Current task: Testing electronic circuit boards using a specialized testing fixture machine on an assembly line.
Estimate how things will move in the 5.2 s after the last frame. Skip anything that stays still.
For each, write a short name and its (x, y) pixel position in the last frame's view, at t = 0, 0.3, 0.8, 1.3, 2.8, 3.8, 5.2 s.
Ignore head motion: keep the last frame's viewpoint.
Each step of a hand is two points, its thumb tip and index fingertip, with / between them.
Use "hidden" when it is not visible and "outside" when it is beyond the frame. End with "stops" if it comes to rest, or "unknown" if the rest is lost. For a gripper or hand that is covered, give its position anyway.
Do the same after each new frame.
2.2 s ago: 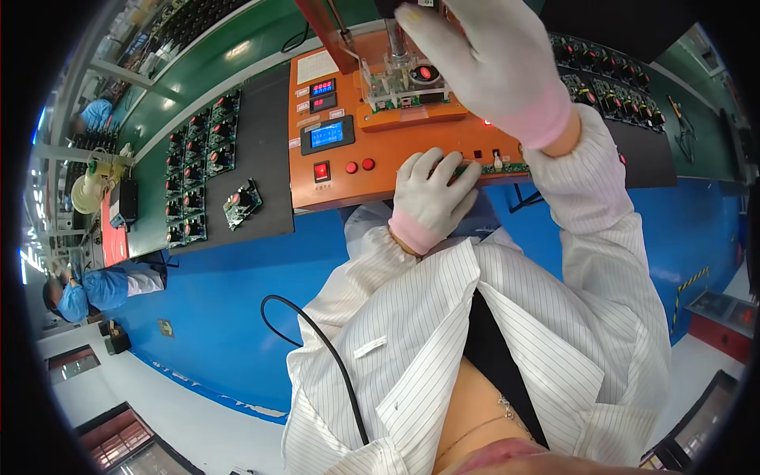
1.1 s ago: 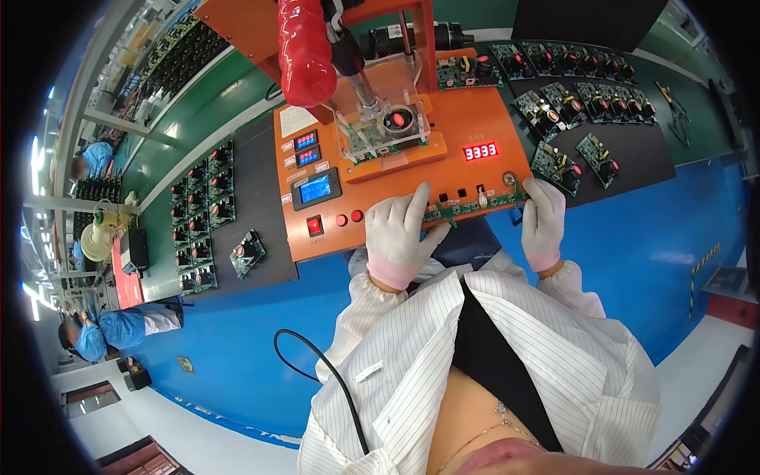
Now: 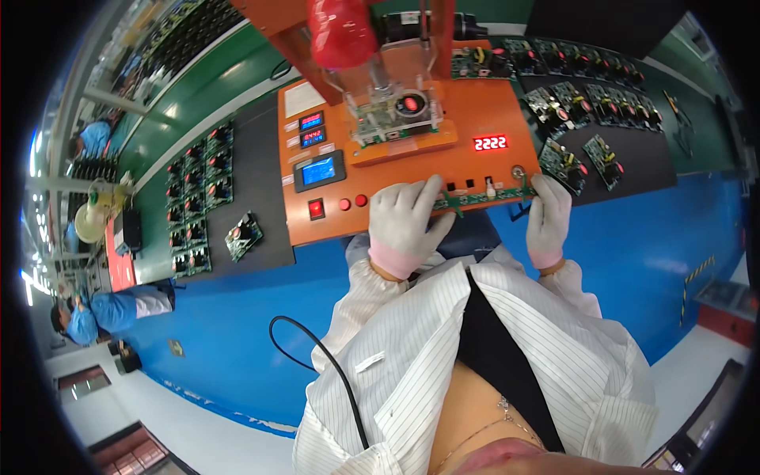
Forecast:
green circuit board with red-topped component: (243, 236) (243, 236) (243, 236) (243, 236) (243, 236) (243, 236) (223, 215)
left hand: (445, 214)/(437, 180) (446, 214)/(438, 179) (444, 214)/(437, 179) (440, 218)/(444, 196) (439, 214)/(445, 200) (439, 215)/(445, 201) (229, 214)/(217, 219)
right hand: (539, 197)/(534, 177) (539, 200)/(536, 181) (544, 207)/(542, 182) (542, 208)/(536, 187) (555, 107)/(555, 94) (542, 150)/(531, 148) (555, 149)/(553, 138)

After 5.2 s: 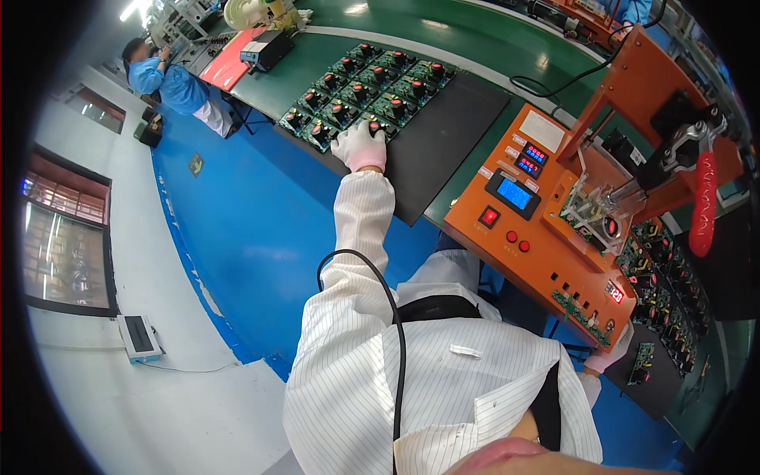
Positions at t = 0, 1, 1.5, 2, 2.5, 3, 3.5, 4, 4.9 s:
left hand: (381, 132)/(366, 124) (497, 161)/(495, 149) (497, 161)/(495, 150) (496, 161)/(490, 146) (496, 164)/(491, 150) (480, 153)/(483, 140) (480, 155)/(481, 141) (482, 156)/(484, 143) (488, 160)/(487, 147)
right hand: (620, 326)/(625, 318) (625, 310)/(626, 304) stops

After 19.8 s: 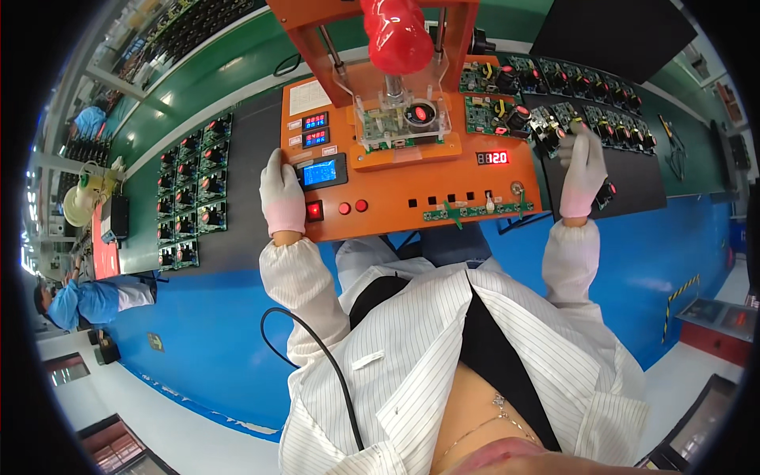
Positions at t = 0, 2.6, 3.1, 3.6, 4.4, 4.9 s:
red toggle clamp handle: (398, 33) (430, 24) (429, 22) hidden hidden (433, 18)
right hand: (578, 135)/(569, 125) (424, 68)/(358, 10) (426, 63)/(361, 13) unknown

